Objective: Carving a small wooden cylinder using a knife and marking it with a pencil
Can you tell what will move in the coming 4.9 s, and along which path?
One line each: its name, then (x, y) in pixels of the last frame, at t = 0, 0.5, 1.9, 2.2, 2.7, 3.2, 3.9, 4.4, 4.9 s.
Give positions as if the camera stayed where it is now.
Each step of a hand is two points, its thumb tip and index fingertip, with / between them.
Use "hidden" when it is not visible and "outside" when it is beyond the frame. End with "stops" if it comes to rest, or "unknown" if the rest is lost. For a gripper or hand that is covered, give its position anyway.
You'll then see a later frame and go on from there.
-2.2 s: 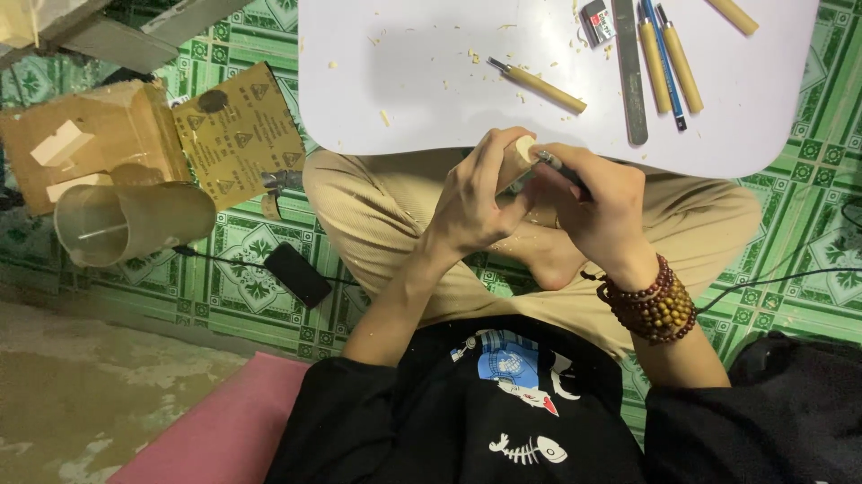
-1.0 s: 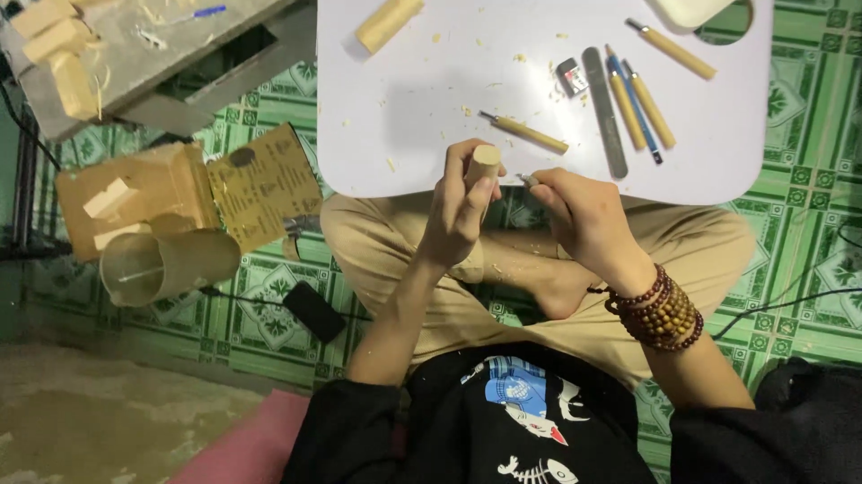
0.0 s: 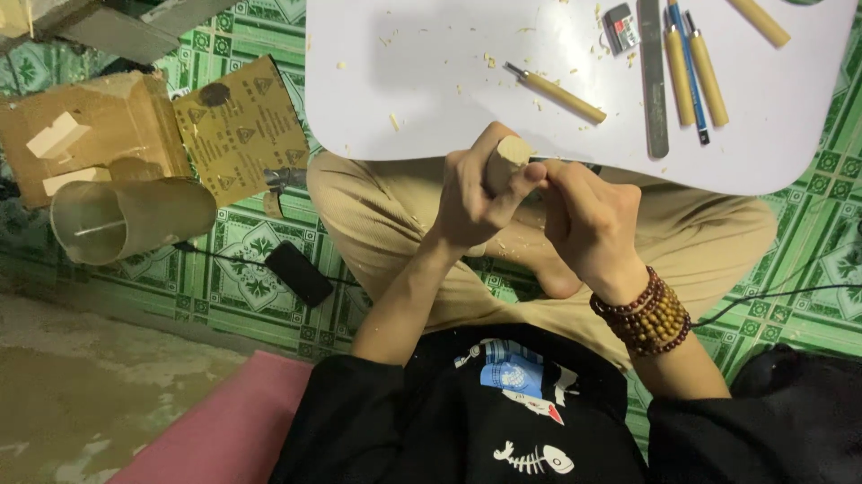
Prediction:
pale faceted wooden block: (505, 165) (510, 183) (510, 175) stops
left hand: (544, 170)/(520, 171) (547, 195)/(525, 178) (542, 185)/(533, 160) (554, 192)/(541, 163) (551, 178)/(539, 172) (549, 184)/(534, 157) (543, 177)/(534, 167) (545, 178)/(530, 153) (546, 173)/(531, 168)
right hand: (545, 179)/(534, 177) (557, 174)/(552, 181) (562, 183)/(556, 183) (557, 186)/(551, 187) (561, 181)/(550, 181) (556, 180)/(549, 179) (555, 174)/(548, 169) (555, 177)/(548, 178) (558, 173)/(550, 166)

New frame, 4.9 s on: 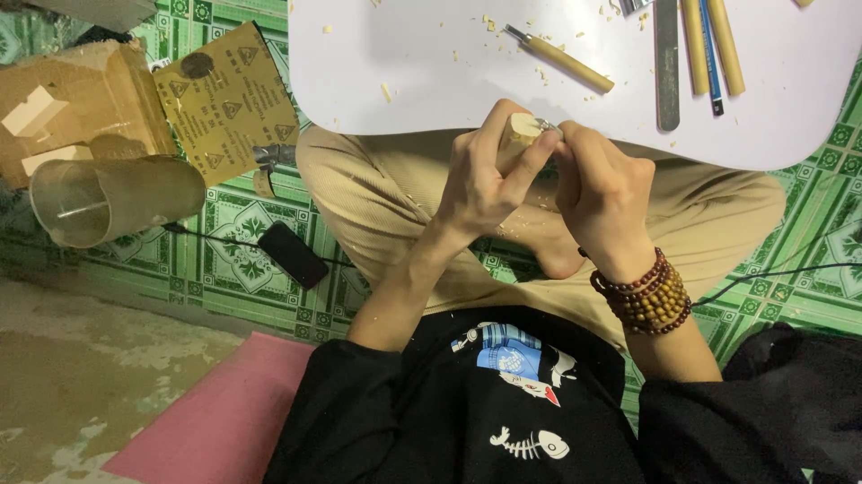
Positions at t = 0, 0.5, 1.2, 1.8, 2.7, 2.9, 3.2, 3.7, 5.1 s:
dark-handled carving knife: (552, 129) (550, 135) (545, 140) (555, 135) (561, 131) (553, 135) (548, 143) (549, 148) (559, 135)
left hand: (552, 144)/(535, 139) (549, 144)/(534, 128) (547, 153)/(529, 121) (552, 147)/(528, 122) (549, 152)/(535, 139) (545, 155)/(532, 122) (540, 153)/(535, 117) (545, 151)/(535, 120) (556, 150)/(548, 134)

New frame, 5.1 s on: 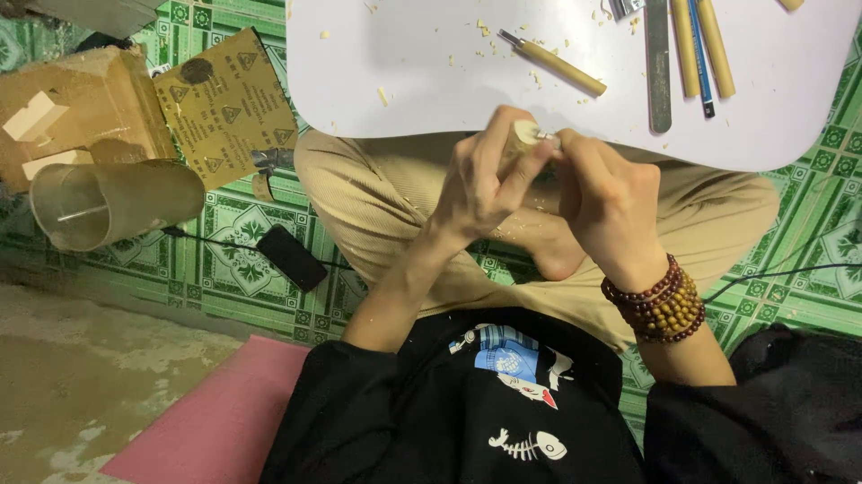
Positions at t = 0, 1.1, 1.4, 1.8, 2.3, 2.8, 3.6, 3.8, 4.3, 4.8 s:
dark-handled carving knife: (552, 138) (558, 151) (556, 147) (555, 134) (551, 140) (571, 131) (554, 151) (551, 154) (552, 156) (560, 141)
left hand: (549, 152)/(541, 137) (550, 155)/(543, 112) (549, 145)/(536, 120) (549, 151)/(535, 135) (549, 151)/(533, 117) (555, 153)/(538, 124) (560, 163)/(547, 122) (555, 158)/(543, 132) (549, 157)/(533, 144) (548, 164)/(530, 155)

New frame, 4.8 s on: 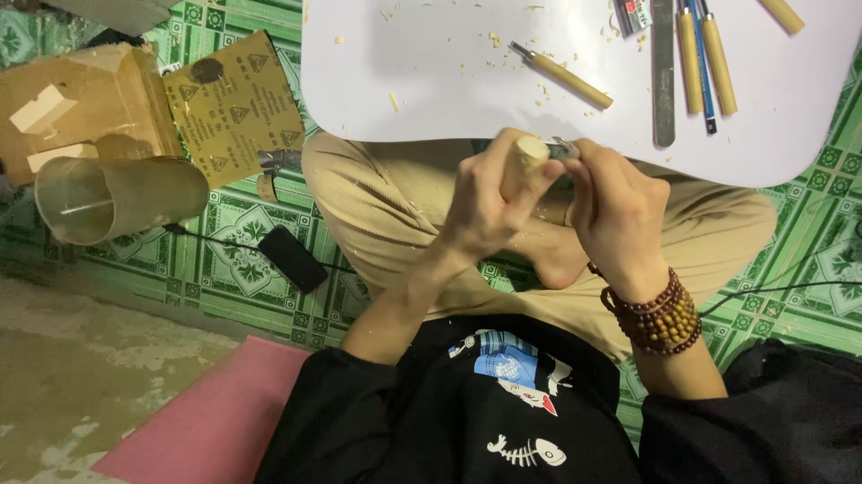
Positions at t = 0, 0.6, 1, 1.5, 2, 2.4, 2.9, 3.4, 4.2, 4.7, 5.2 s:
pale faceted wooden block: (523, 165) (524, 165) (522, 166) (526, 184) (525, 182) (525, 179) (529, 175) (526, 167) (513, 162) (518, 163) (509, 157)
dark-handled carving knife: (568, 151) (559, 173) (558, 169) (590, 122) (561, 181) (562, 185) (565, 182) (565, 172) (554, 165) (556, 167) (545, 152)
left hand: (558, 172)/(539, 163) (528, 167)/(547, 145) (553, 173)/(541, 156) (551, 192)/(531, 191) (525, 165)/(551, 165) (557, 194)/(549, 156) (558, 187)/(548, 156) (553, 173)/(538, 161) (550, 172)/(533, 140) (549, 169)/(536, 147) (555, 159)/(534, 166)
right hand: (579, 159)/(571, 148) (568, 180)/(562, 175) (564, 176)/(553, 171) (590, 141)/(583, 136) (567, 189)/(564, 187) (570, 189)/(562, 186) (575, 189)/(566, 186) (566, 180)/(560, 172) (564, 173)/(555, 170) (560, 174)/(553, 173) (558, 166)/(550, 154)

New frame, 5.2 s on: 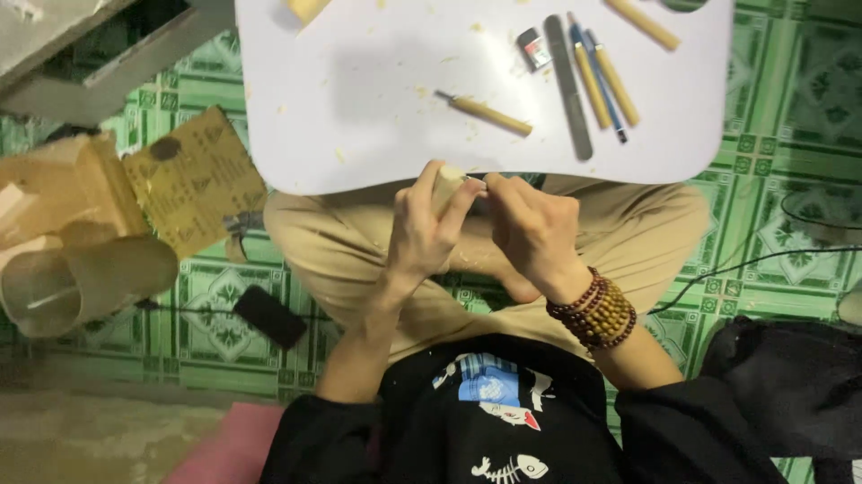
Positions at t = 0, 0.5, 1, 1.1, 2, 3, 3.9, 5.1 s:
pale faceted wooden block: (446, 191) (458, 192) (463, 184) (465, 185) (470, 195) (473, 197) (475, 218) (474, 206)
dark-handled carving knife: (481, 181) (490, 183) (501, 183) (500, 184) (503, 193) (503, 195) (545, 198) (508, 202)
left hand: (484, 188)/(470, 195) (472, 174)/(477, 169) (490, 192)/(479, 161) (492, 196)/(481, 163) (493, 204)/(487, 165) (493, 199)/(485, 170) (488, 206)/(497, 179) (500, 207)/(490, 192)
right hand: (495, 192)/(485, 183) (500, 188)/(497, 186) (510, 191)/(505, 191) (510, 193)/(504, 192) (514, 199)/(506, 197) (513, 201)/(504, 199) (533, 191)/(520, 190) (520, 203)/(510, 200)

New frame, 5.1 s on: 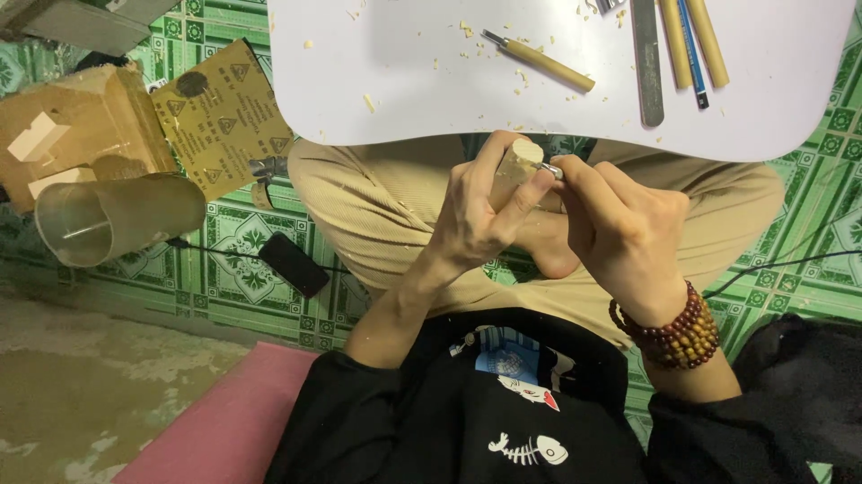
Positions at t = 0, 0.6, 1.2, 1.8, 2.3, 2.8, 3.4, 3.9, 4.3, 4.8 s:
pale faceted wooden block: (515, 175) (513, 173) (510, 177) (454, 54) (460, 58) (468, 62) (469, 67) (467, 64) stops
dark-handled carving knife: (555, 172) (606, 166) (650, 220) (675, 219) (673, 225) (671, 230) (528, 68) (500, 48) stops
left hand: (545, 178)/(534, 160) (496, 149)/(532, 124) (484, 139)/(538, 116) (430, 22)/(472, 5) (435, 25)/(474, 5) (454, 31)/(476, 18) (482, 47)/(489, 22) (498, 52)/(490, 33) (496, 51)/(476, 57) (495, 46)/(466, 69)
right hand: (569, 174)/(557, 169) (592, 158)/(582, 143) (654, 198)/(628, 198) (690, 207)/(667, 200) (691, 209)/(667, 201) (678, 216)/(653, 210) (531, 84)/(538, 86) (511, 59)/(509, 61) (510, 60)/(509, 47) (510, 49)/(512, 52)

